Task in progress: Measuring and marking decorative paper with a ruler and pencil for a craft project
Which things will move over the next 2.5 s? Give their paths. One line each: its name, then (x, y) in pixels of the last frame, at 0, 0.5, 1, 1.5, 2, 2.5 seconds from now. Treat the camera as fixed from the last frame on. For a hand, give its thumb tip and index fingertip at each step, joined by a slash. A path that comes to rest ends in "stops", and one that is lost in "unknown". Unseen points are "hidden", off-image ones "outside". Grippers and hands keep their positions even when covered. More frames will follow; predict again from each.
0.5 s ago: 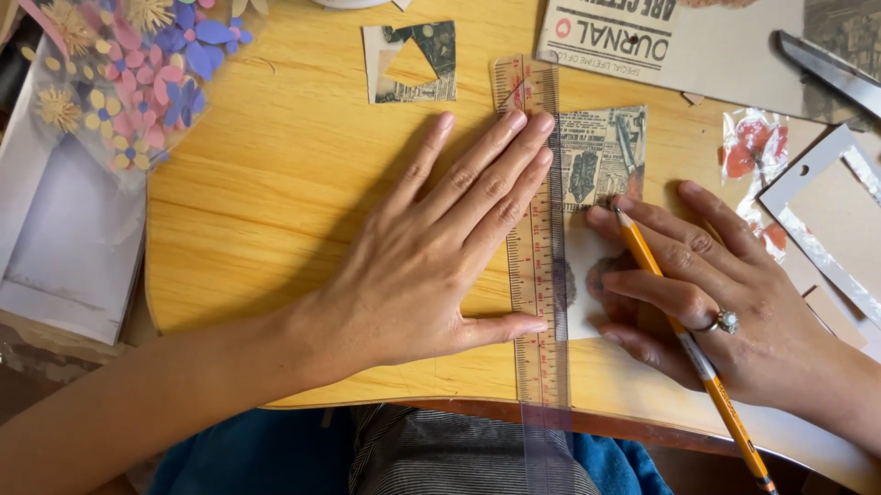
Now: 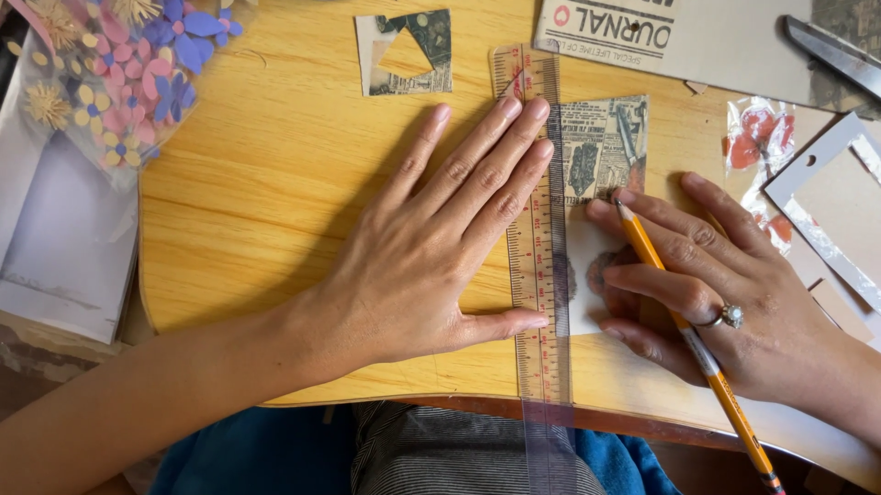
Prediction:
orange pencil: (695, 344) (697, 345) (878, 202) (761, 330) (727, 329) (739, 333)
right hand: (604, 327)/(623, 282) (607, 327)/(625, 283) outside/(816, 161) (661, 278)/(680, 232) (621, 288)/(641, 235) (642, 290)/(662, 231)

